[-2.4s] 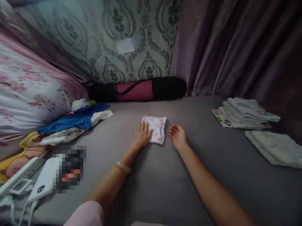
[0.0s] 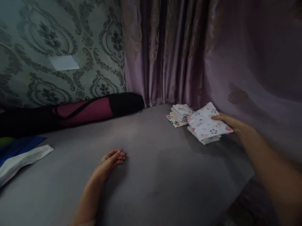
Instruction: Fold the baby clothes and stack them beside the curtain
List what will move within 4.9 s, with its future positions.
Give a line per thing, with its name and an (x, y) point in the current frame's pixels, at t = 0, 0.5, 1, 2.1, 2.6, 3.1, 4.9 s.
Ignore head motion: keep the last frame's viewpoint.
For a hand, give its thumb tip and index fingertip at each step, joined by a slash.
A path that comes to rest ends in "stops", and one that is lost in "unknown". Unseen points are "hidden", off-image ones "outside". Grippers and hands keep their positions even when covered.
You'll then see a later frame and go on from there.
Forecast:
folded white baby garment with pink print: (209, 122) (205, 127) (203, 129) hidden hidden hidden (198, 132)
blue Pepsi T-shirt: (17, 148) (17, 148) (17, 148) (17, 148) (17, 148) outside (53, 190)
left hand: (123, 152)/(122, 151) (124, 151)/(123, 151) (124, 151)/(123, 152) (117, 151)/(117, 148) (108, 155)/(110, 152) outside (118, 141)/(121, 142)

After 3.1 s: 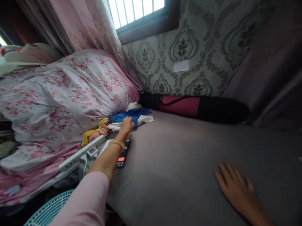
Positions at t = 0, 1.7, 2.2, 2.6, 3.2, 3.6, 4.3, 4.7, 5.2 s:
blue Pepsi T-shirt: (129, 116) (186, 152) (198, 161) (238, 171) (217, 180) (214, 177) (227, 176) (226, 175) (218, 172)
left hand: (133, 123)/(134, 121) (220, 148)/(217, 150) (209, 189)/(207, 171) (190, 158)/(194, 157) (214, 162)/(213, 162) (228, 178)/(220, 178) (230, 169)/(226, 171) (200, 146)/(199, 149) (185, 159)/(183, 157)
right hand: (218, 176)/(219, 165) (214, 176)/(222, 155) (234, 169)/(234, 168) (278, 177)/(279, 172) (243, 185)/(237, 181) (232, 172)/(225, 171) (227, 170)/(218, 162) (230, 167)/(223, 167) (240, 168)/(233, 166)

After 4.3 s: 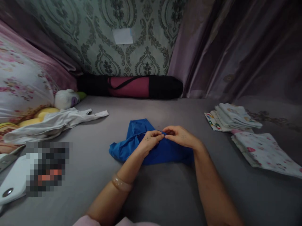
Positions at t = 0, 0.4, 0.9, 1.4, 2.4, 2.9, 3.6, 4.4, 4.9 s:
blue Pepsi T-shirt: (153, 148) (157, 147) (154, 146) (154, 146) (155, 147) (156, 144) (154, 100) (164, 105) (169, 101)
left hand: (167, 136)/(165, 137) (145, 124)/(145, 127) (134, 141)/(134, 139) (136, 128)/(137, 125) (139, 135)/(141, 133) (135, 124)/(134, 126) (97, 27)/(103, 36) (117, 31)/(121, 38) outside
right hand: (165, 137)/(160, 133) (167, 134)/(163, 136) (171, 132)/(169, 133) (173, 132)/(171, 133) (178, 136)/(176, 137) (178, 124)/(176, 124) (226, 34)/(221, 26) (237, 25)/(228, 24) unknown

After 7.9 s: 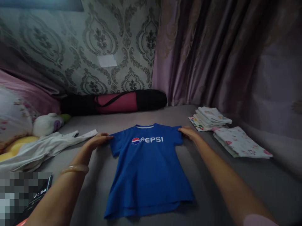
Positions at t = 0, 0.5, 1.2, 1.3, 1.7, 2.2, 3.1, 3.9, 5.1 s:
left hand: (115, 136)/(110, 139) (113, 135)/(113, 135) (125, 127)/(126, 128) (133, 126)/(133, 125) (136, 125)/(136, 126) (135, 124)/(135, 126) (106, 213)/(104, 201) (96, 212)/(110, 195) (115, 192)/(120, 185)
right hand: (178, 129)/(179, 132) (175, 128)/(177, 128) (169, 123)/(168, 124) (161, 123)/(159, 123) (156, 123)/(155, 124) (157, 126)/(156, 122) (188, 201)/(180, 177) (198, 192)/(185, 178) (159, 156)/(158, 145)

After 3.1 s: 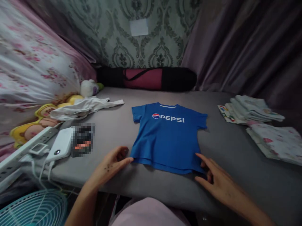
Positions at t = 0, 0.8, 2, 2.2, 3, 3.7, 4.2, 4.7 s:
left hand: (132, 157)/(129, 150) (124, 154)/(134, 147) (138, 146)/(142, 143) (133, 146)/(137, 144) (132, 144)/(130, 146) (126, 144)/(124, 151) (125, 151)/(122, 157) (145, 134)/(146, 131)
right hand: (200, 174)/(196, 154) (213, 171)/(200, 157) (177, 133)/(177, 124) (180, 148)/(176, 135) (143, 129)/(141, 123) (138, 127)/(143, 118) (130, 151)/(131, 137) (160, 132)/(156, 127)

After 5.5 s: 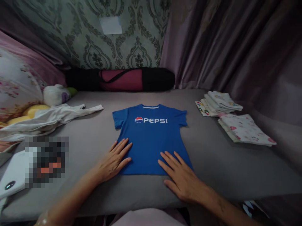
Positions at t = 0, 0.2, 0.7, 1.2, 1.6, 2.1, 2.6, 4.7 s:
left hand: (130, 160)/(133, 144) (126, 160)/(131, 149) (135, 113)/(133, 108) (120, 114)/(118, 110) (146, 112)/(143, 106) (146, 112)/(144, 106) (150, 118)/(148, 112) unknown
right hand: (166, 183)/(158, 162) (173, 195)/(162, 175) (162, 118)/(166, 112) (181, 112)/(183, 109) (156, 111)/(159, 106) (156, 111)/(159, 106) (154, 118)/(154, 112) (175, 169)/(166, 166)

